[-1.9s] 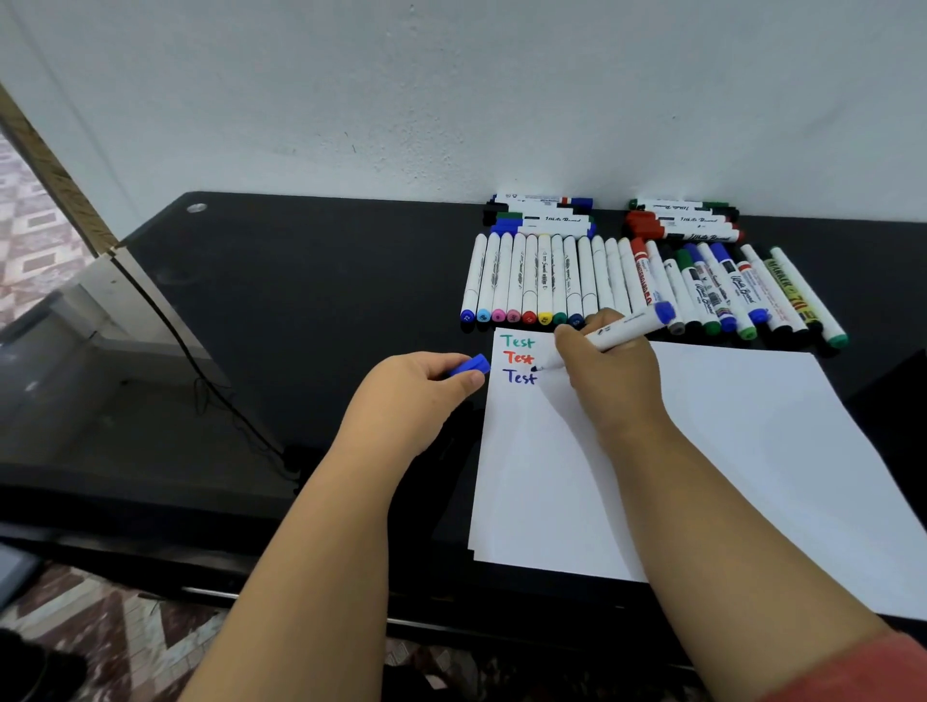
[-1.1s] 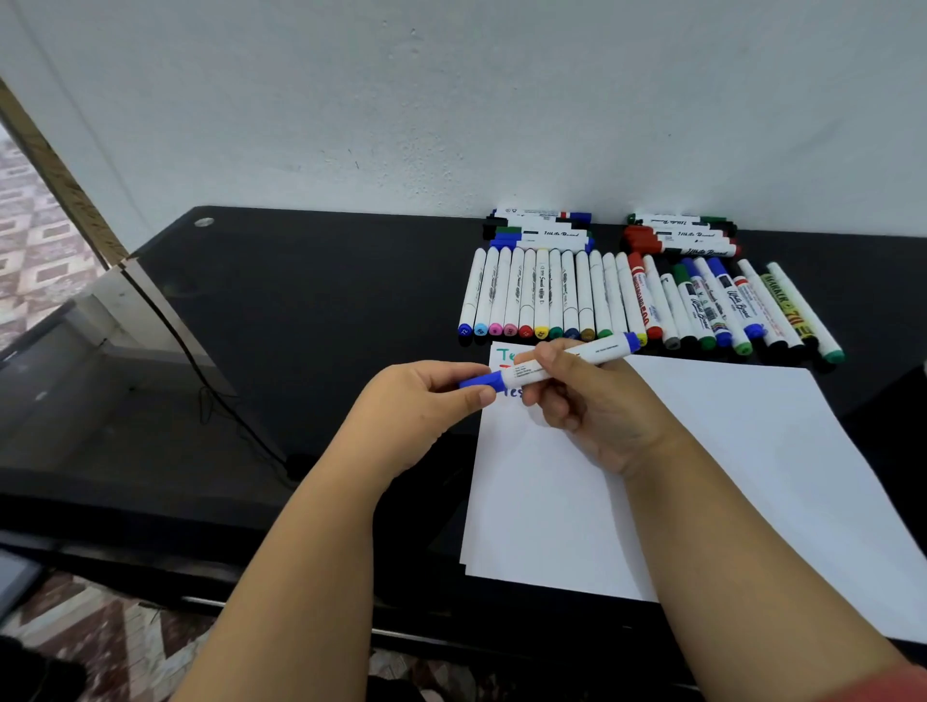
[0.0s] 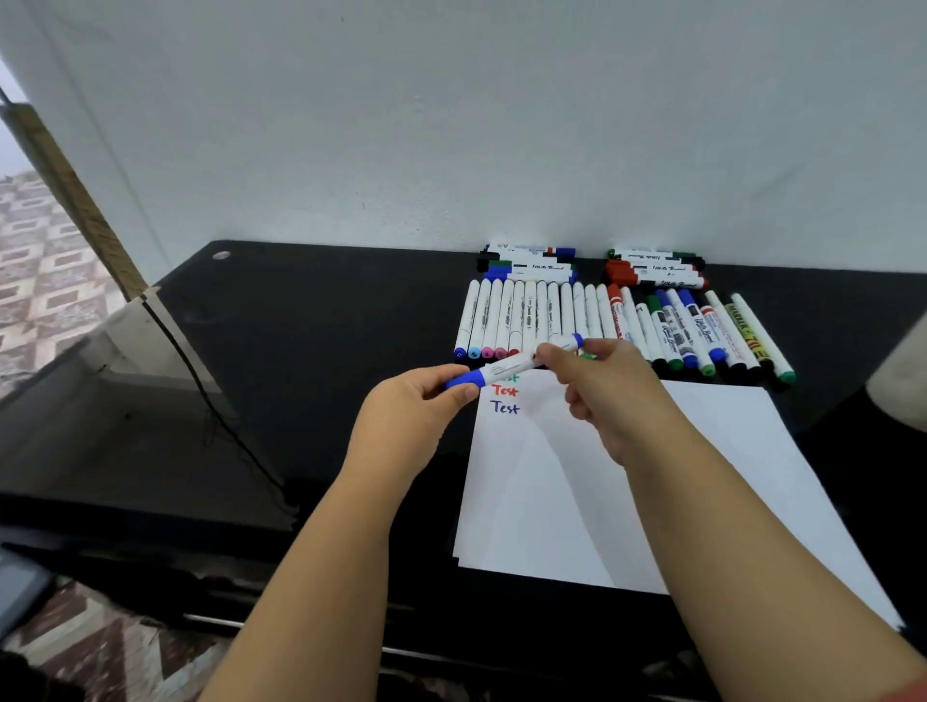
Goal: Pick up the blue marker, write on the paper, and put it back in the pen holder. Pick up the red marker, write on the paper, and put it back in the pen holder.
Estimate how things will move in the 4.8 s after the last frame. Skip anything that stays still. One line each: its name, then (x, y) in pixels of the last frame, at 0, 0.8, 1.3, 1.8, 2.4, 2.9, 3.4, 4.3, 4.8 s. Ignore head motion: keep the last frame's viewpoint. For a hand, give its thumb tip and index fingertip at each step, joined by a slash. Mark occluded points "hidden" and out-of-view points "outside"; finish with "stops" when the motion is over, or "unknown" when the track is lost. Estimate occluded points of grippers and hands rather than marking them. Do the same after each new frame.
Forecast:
white marker with blue ends: (516, 363) outside outside outside outside stops
blue marker cap: (465, 381) outside outside outside outside stops
white marker with red ends: (658, 278) (658, 278) (658, 278) (658, 278) (658, 278) (658, 278) (649, 281) (661, 300) (656, 357)
red marker cap: (623, 276) (623, 276) (623, 276) (623, 276) (623, 276) (623, 276) (623, 276) (611, 312) (603, 394)
left hand: (473, 374)/(467, 354) (773, 380)/(738, 340) (746, 422)/(712, 368) (746, 428)/(711, 371) (758, 410)/(717, 368) (653, 328)/(634, 286) (642, 328)/(627, 290) (646, 302)/(625, 292) (614, 396)/(618, 397)
right hand: (537, 343)/(563, 342) outside outside outside outside (734, 280)/(728, 272) (695, 273)/(668, 264) (701, 311)/(690, 290) (679, 352)/(694, 367)

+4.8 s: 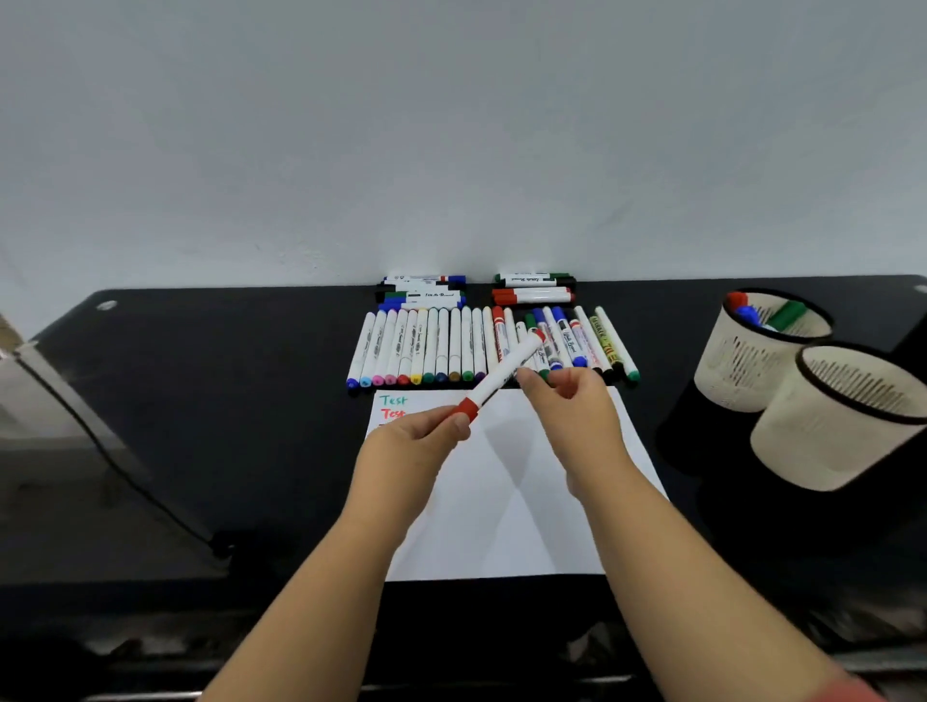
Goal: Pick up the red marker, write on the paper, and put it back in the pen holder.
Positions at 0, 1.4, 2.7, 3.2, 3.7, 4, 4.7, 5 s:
white marker with red ends: (501, 373) (462, 413) (439, 401) (424, 414) (434, 413) (435, 414) (441, 413) (445, 411)
red marker cap: (466, 410) (434, 454) (343, 414) (346, 412) (353, 416) (355, 417) (356, 420) (358, 427)
left hand: (462, 411)/(469, 412) (437, 444)/(442, 472) (340, 410)/(338, 396) (341, 407)/(340, 398) (346, 411)/(347, 401) (349, 413)/(350, 402) (351, 417)/(351, 405) (355, 423)/(355, 408)
right hand: (518, 367)/(536, 379) (446, 398)/(440, 423) (408, 389)/(422, 413) (390, 404)/(407, 426) (406, 403)/(423, 423) (406, 404)/(424, 422) (422, 403)/(435, 420) (423, 405)/(436, 421)

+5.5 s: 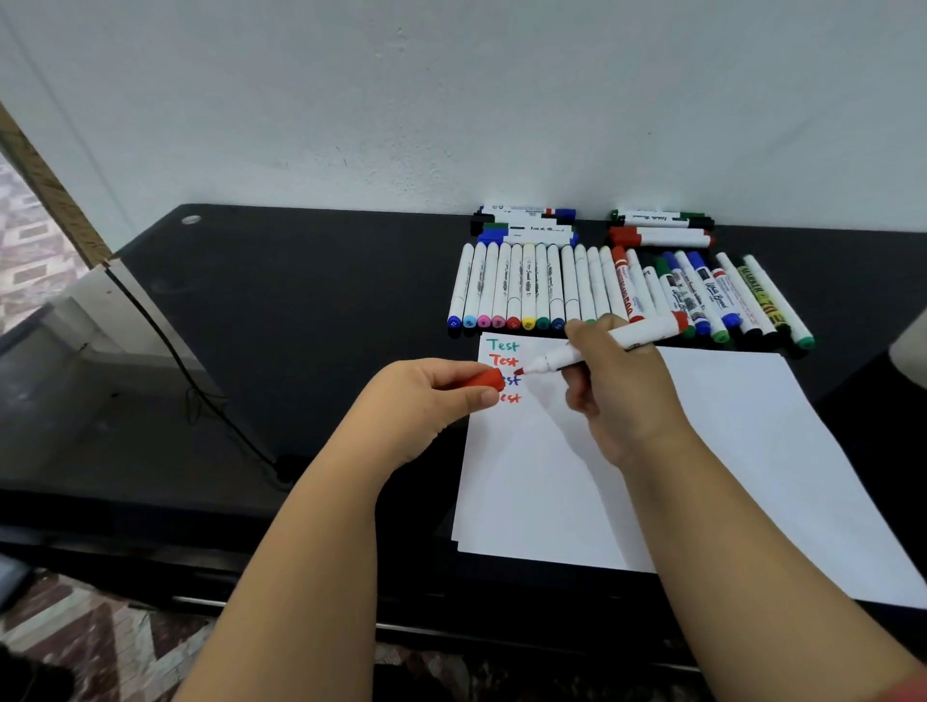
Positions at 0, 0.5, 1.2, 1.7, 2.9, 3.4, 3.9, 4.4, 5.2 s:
white marker with red ends: (604, 343) (579, 349) (591, 358) (568, 364) outside outside hidden hidden hidden
red marker cap: (487, 381) (501, 366) (519, 370) (504, 371) outside outside hidden hidden hidden
left hand: (499, 384)/(493, 358) (520, 371)/(518, 351) (533, 369)/(529, 354) (524, 371)/(519, 349) (792, 406)/(747, 342) (783, 405)/(745, 344) (782, 407)/(742, 348) (780, 365)/(749, 315) (653, 299)/(640, 256)
right hand: (566, 327)/(594, 347) (544, 327)/(567, 352) (551, 338)/(592, 364) (602, 355)/(606, 342) outside outside outside outside (699, 232)/(668, 224)

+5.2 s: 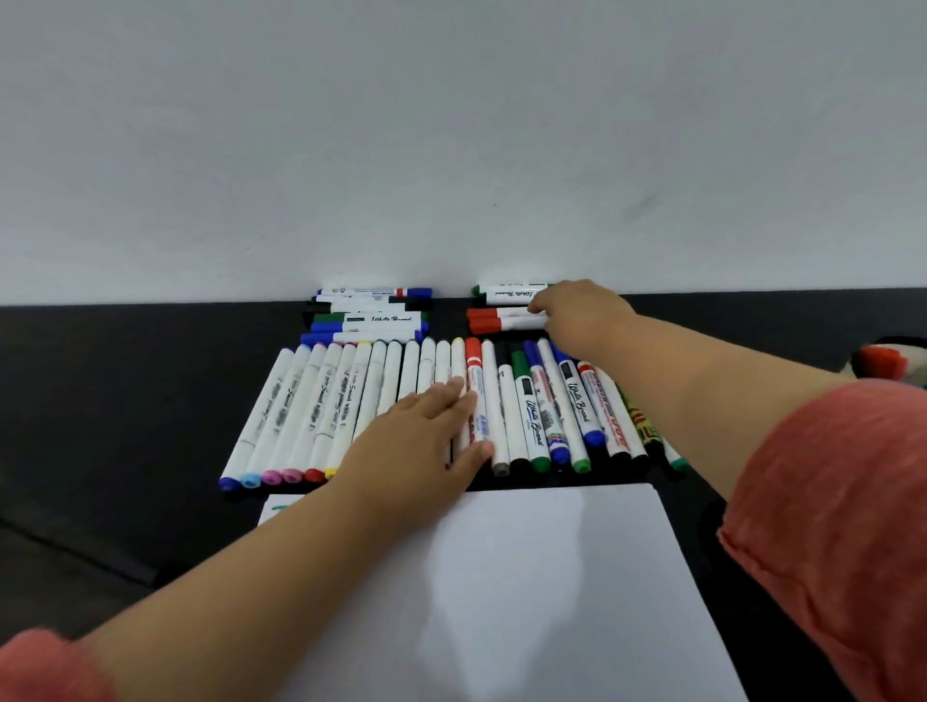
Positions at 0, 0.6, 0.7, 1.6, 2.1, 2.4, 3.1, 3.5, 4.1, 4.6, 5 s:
white marker with red ends and black lettering: (516, 323) (513, 315) (517, 299) (434, 587) (424, 620) (421, 606) (352, 628) (402, 570) (343, 606) (329, 619) (344, 613)
red marker cap: (485, 326) (485, 320) (487, 301) (362, 638) (360, 681) (360, 674) outside (209, 693) (172, 573) (200, 572) (208, 572)
left hand: (493, 426)/(480, 363) (488, 430)/(476, 367) (489, 429)/(474, 367) (354, 679)/(365, 616) outside/(355, 644) outside/(364, 662) outside outside (118, 623)/(147, 578) (154, 608)/(183, 567) (171, 607)/(193, 569)
right hand: (559, 317)/(529, 304) (546, 305)/(528, 294) (546, 295)/(533, 274) (468, 581)/(514, 571) (374, 596)/(370, 675) (381, 584)/(367, 658) (311, 607)/(290, 679) (357, 546)/(336, 610) (265, 586)/(286, 654) (256, 601)/(271, 666) (267, 603)/(288, 672)

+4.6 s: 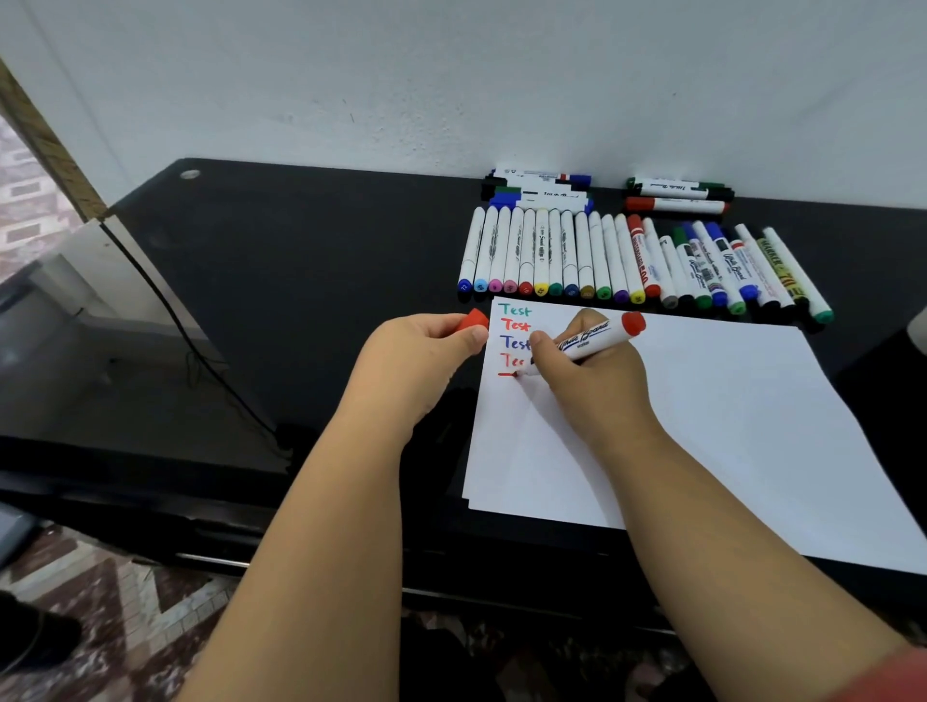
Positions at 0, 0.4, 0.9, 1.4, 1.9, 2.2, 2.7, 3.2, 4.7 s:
white marker with red ends and black lettering: (582, 344) (591, 344) (597, 343) (605, 342) (634, 332) (644, 316) (609, 324) (601, 326) outside
red marker cap: (474, 321) (476, 324) (480, 328) (484, 332) (492, 343) (525, 354) (530, 352) (531, 349) outside
left hand: (479, 316)/(475, 309) (485, 319)/(478, 313) (488, 323)/(480, 315) (493, 329)/(483, 315) (505, 343)/(498, 323) (539, 362)/(533, 333) (542, 360)/(538, 327) (544, 354)/(540, 329) (783, 310)/(738, 242)
right hand: (536, 326)/(559, 354) (539, 331)/(567, 360) (550, 331)/(576, 361) (566, 333)/(591, 361) (586, 311)/(597, 340) (591, 293)/(600, 318) (571, 296)/(571, 333) (582, 318)/(593, 332) outside/(919, 221)

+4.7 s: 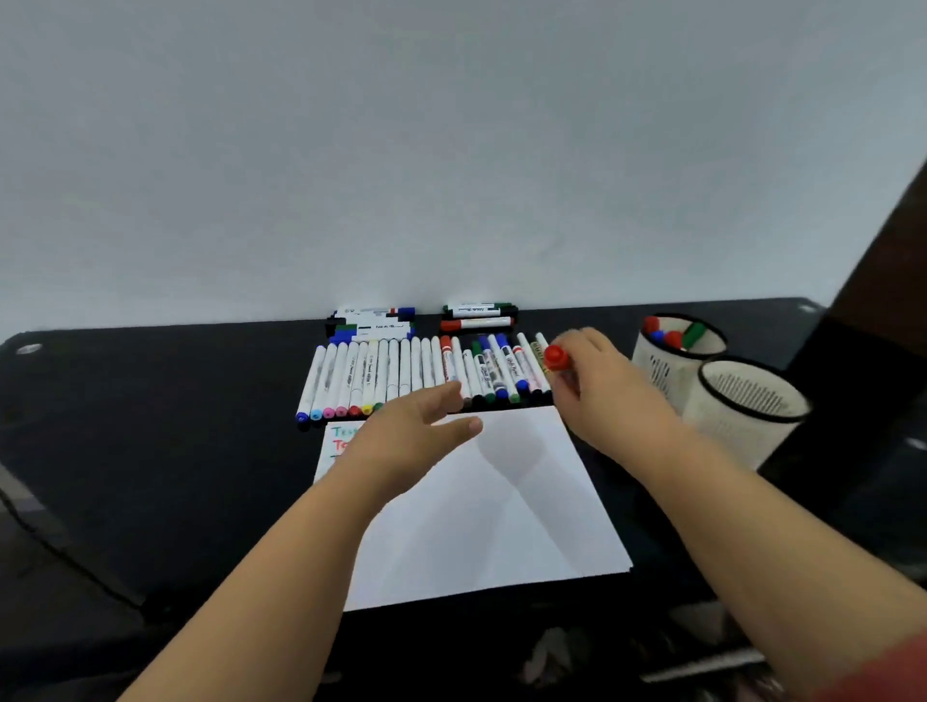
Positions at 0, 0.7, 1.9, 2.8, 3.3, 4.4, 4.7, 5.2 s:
white marker with red ends and black lettering: (562, 363) (702, 322) (690, 334) hidden hidden (682, 346) stops
red marker cap: (556, 358) (705, 313) hidden hidden hidden (682, 345) stops
slim white marker with red cap: (478, 323) (478, 323) (478, 323) (478, 323) (469, 323) (446, 411) (434, 430) (435, 450)
left hand: (478, 413)/(460, 369) (551, 444)/(527, 402) (550, 443)/(526, 404) (469, 374)/(455, 347) (447, 372)/(436, 345) (419, 421)/(425, 421) (391, 459)/(395, 457) (406, 480)/(401, 466)
right hand: (551, 364)/(545, 347) (685, 324)/(685, 319) (678, 334)/(678, 340) (522, 317)/(519, 315) (490, 320)/(475, 313) (471, 400)/(442, 393) (451, 419)/(461, 404) (415, 431)/(413, 465)

